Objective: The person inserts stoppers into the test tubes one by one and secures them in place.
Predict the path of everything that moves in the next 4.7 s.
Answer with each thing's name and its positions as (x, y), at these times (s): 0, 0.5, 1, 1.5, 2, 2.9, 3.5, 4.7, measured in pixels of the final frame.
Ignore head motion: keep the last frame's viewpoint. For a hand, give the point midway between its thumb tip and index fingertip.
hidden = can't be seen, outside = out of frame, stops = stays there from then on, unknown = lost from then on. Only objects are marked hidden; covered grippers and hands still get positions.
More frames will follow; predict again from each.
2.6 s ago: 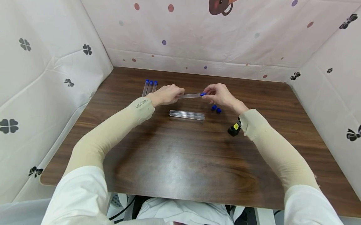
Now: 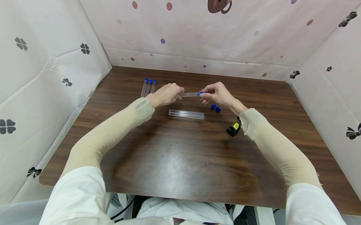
clear test tube: (186, 95) (187, 95) (188, 94) (187, 94) (186, 89) (176, 85) (185, 89) (189, 88)
blue stopper: (200, 94) (201, 93) (201, 92) (200, 92) (199, 83) (188, 76) (199, 85) (201, 83)
left hand: (181, 97) (182, 97) (182, 96) (183, 97) (182, 94) (174, 90) (182, 92) (184, 90)
right hand: (202, 94) (203, 95) (203, 93) (203, 92) (203, 87) (206, 91) (204, 87) (203, 83)

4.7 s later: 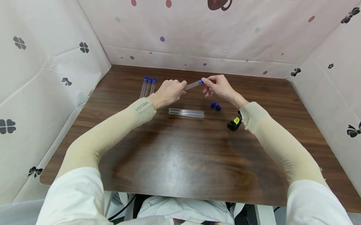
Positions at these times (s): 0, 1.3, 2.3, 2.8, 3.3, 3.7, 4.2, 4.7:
clear test tube: (189, 87) (160, 82) (156, 91) stops
blue stopper: (201, 82) (163, 73) (159, 79) hidden hidden hidden hidden hidden
left hand: (184, 89) (160, 87) stops
right hand: (203, 82) (208, 91) (209, 93) (209, 93) (210, 93) (211, 93) (213, 94) (214, 96)

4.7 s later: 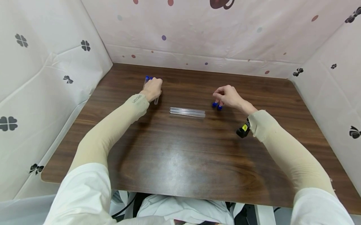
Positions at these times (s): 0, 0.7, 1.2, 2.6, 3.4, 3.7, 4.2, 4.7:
clear test tube: (188, 111) (188, 111) (188, 111) (188, 108) (187, 95) stops
blue stopper: (215, 105) (215, 105) (215, 105) (214, 102) (218, 95) (220, 91) (220, 91) (216, 91)
left hand: (160, 87) (171, 90) (185, 107) (182, 108) (180, 97) (179, 95) (181, 96) (184, 96)
right hand: (215, 95) (217, 97) (216, 102) (215, 103) (219, 90) (221, 88) (222, 90) (217, 91)

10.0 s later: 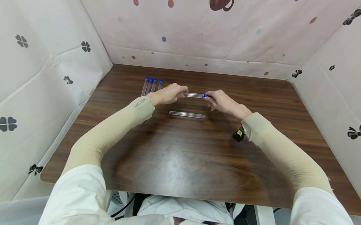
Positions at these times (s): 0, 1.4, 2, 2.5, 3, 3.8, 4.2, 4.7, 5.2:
clear test tube: (190, 95) (191, 92) (192, 92) (193, 92) (193, 91) (191, 88) (188, 83) (178, 77) (171, 78)
blue stopper: (205, 96) (206, 93) (207, 93) (207, 93) (208, 92) (207, 85) (201, 74) (185, 64) (176, 66)
left hand: (186, 96) (189, 94) (189, 94) (189, 94) (191, 94) (190, 89) (187, 86) (177, 78) (171, 79)
right hand: (206, 100) (209, 94) (211, 94) (211, 94) (211, 93) (214, 87) (212, 89) stops

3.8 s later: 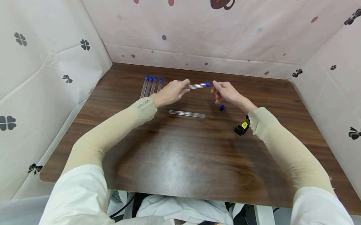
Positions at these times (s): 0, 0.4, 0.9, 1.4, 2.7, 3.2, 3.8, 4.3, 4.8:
clear test tube: (192, 87) (188, 82) (178, 77) (172, 77) (164, 92) stops
blue stopper: (207, 84) (201, 73) (185, 64) (176, 65) (167, 79) stops
left hand: (190, 89) (187, 85) (177, 78) (171, 78) (165, 93) stops
right hand: (214, 87) (212, 88) (211, 89) (211, 89) (208, 92) (209, 93) stops

